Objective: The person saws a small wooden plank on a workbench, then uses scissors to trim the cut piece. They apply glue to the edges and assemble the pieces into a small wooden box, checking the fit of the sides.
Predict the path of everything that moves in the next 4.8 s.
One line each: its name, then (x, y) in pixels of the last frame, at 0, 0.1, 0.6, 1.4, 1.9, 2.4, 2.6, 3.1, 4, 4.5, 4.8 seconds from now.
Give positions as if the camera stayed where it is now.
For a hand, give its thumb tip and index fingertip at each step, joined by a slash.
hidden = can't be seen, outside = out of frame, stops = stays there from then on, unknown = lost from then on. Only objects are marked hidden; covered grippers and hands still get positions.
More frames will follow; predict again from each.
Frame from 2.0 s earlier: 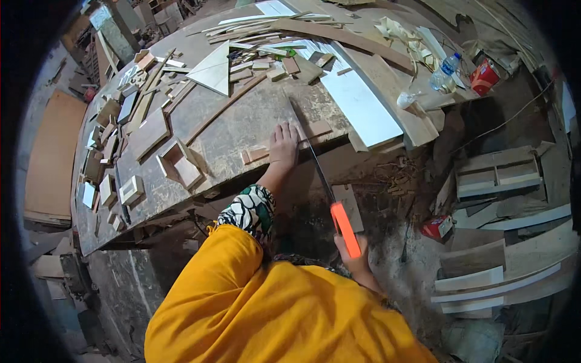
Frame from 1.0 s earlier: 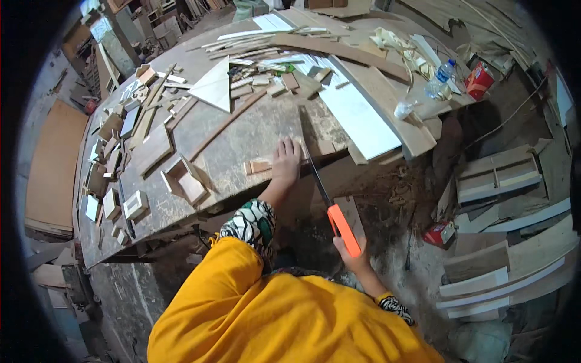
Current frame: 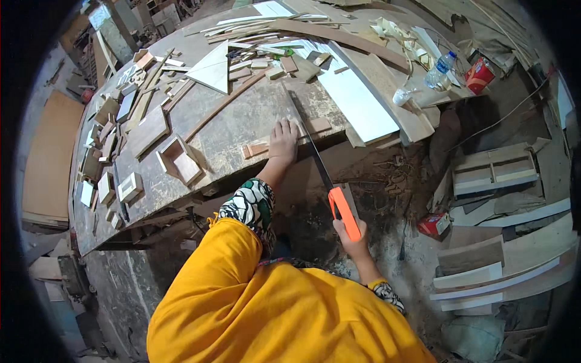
hand saw with orange handle: (322, 171) (326, 181) (332, 200) (320, 166) (335, 204) (323, 174) (332, 202) (331, 200) (328, 189) stops
right hand: (335, 225)/(343, 233) (342, 239)/(349, 247) (343, 260)/(353, 269) (327, 214)/(335, 223) (349, 265)/(358, 276) (336, 231)/(341, 239) (344, 259)/(351, 266) (344, 261)/(355, 270) (340, 250)/(348, 257) (344, 247)/(353, 257) (340, 253)/(347, 261)

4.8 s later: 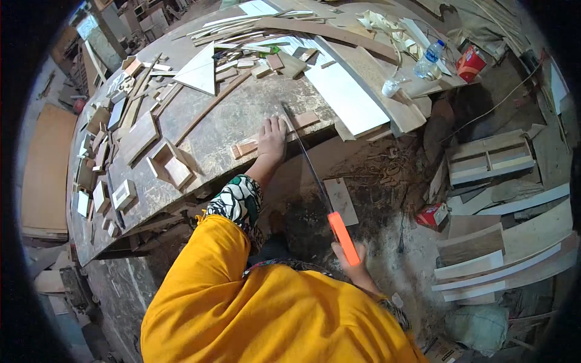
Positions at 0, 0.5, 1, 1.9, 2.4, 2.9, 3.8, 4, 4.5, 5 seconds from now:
hand saw with orange handle: (320, 186) (320, 186) (328, 184) (313, 180) (319, 188) (305, 152) (321, 178) (320, 180) (320, 179) (317, 182)
right hand: (335, 250)/(343, 257) (333, 244)/(340, 250) (346, 252)/(350, 260) (329, 236)/(336, 245) (337, 250)/(347, 257) (318, 202)/(325, 209) (339, 232)/(347, 241) (341, 237)/(345, 246) (345, 237)/(349, 248) (328, 243)/(340, 255)

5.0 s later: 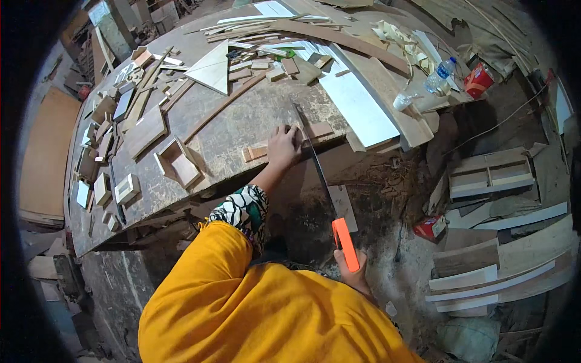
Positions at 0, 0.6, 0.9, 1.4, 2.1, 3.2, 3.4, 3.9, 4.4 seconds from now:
hand saw with orange handle: (327, 191) (330, 190) (330, 194) (323, 188) (322, 170) (338, 180) (363, 156) (349, 91) (343, 75)
thin brown wooden plank: (288, 142) (287, 140) (290, 141) (287, 142) (287, 142) (284, 138) (286, 135) (288, 115) (291, 111)
left hand: (301, 142)/(296, 128) (298, 143)/(296, 130) (300, 142)/(297, 129) (300, 144)/(298, 130) (299, 145)/(296, 128) (297, 136)/(293, 126) (298, 136)/(295, 126) (299, 120)/(299, 110) (307, 118)/(308, 113)
right hand: (335, 252)/(345, 264) (348, 256)/(353, 263) (343, 256)/(348, 264) (332, 247)/(339, 257) (332, 224)/(339, 234) (367, 253)/(370, 260) (365, 202)/(374, 210) (370, 132)/(372, 124) (322, 117)/(321, 111)

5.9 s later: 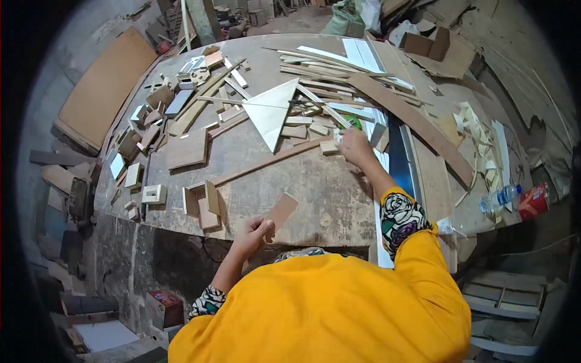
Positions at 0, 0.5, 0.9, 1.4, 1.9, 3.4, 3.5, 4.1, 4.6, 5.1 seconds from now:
thin brown wooden plank: (271, 225) (245, 237) (233, 223) (264, 194) (269, 191) (293, 197) (294, 199) (300, 205) stops
black-handled scissors: hidden (305, 106) (309, 137) (328, 190) (328, 191) (324, 207) (324, 208) (329, 210) (332, 216) (332, 215)
left hand: (271, 222)/(272, 231) (242, 232)/(248, 232) (227, 218)/(235, 216) (258, 182)/(265, 177) (273, 179)/(276, 178) (301, 191)/(303, 195) (303, 193)/(304, 196) (310, 197)/(311, 200) (314, 200)/(314, 204) (318, 203)/(315, 207)
right hand: (337, 146)/(341, 134) (312, 94)/(310, 105) (309, 140)/(315, 142) (336, 195)/(336, 186) (333, 207)/(338, 193) (323, 224)/(320, 210) (324, 225)/(320, 212) (325, 229)/(325, 218) (325, 233)/(329, 223) (325, 233)/(331, 222)

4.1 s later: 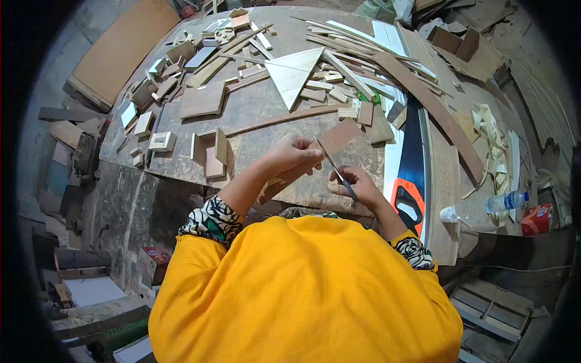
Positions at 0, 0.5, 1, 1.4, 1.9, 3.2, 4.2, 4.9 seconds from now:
thin brown wooden plank: (310, 161) (317, 163) (316, 165) (321, 160) (325, 164) (345, 149) (357, 171) (348, 102)
black-handled scissors: (339, 173) (342, 178) (342, 178) (343, 177) (345, 180) (356, 161) (370, 144) (361, 163)
left hand: (322, 154)/(322, 158) (326, 158)/(325, 162) (330, 161)/(326, 165) (329, 159)/(329, 163) (332, 164)/(329, 168) (344, 144)/(342, 146) (319, 164)/(320, 144) (321, 131)/(322, 134)
right hand: (332, 191)/(334, 181) (332, 194)/(337, 186) (332, 195)/(339, 186) (332, 193)/(346, 188) (334, 195)/(345, 187) (345, 178)/(359, 166) (376, 163)/(370, 151) (353, 186)/(357, 166)

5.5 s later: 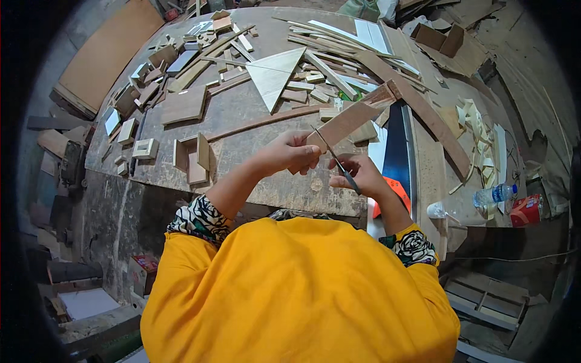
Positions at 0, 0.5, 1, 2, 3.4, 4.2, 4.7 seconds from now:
thin brown wooden plank: (345, 123) (322, 136) stops
black-handled scissors: (340, 166) (338, 164) (345, 168) (341, 179) (331, 160) stops
small cut wooden piece: hidden (314, 148) (309, 153) (294, 182) (296, 149) (312, 136) (307, 136)
flat tan sanding block: (364, 132) (364, 132) (364, 132) (364, 132) (319, 121) (324, 115) (319, 120)
left hand: (321, 148)/(319, 153) (323, 153)/(323, 157) (315, 153)/(322, 153) (300, 176)/(300, 188) (302, 152)/(302, 147) (319, 135)/(314, 132) (320, 132)/(315, 129)
right hand: (329, 186)/(332, 170) (326, 180)/(337, 174) (336, 190)/(345, 173) (347, 191)/(350, 169) (323, 147)/(325, 115) (316, 132)/(323, 106) (319, 133)/(322, 107)

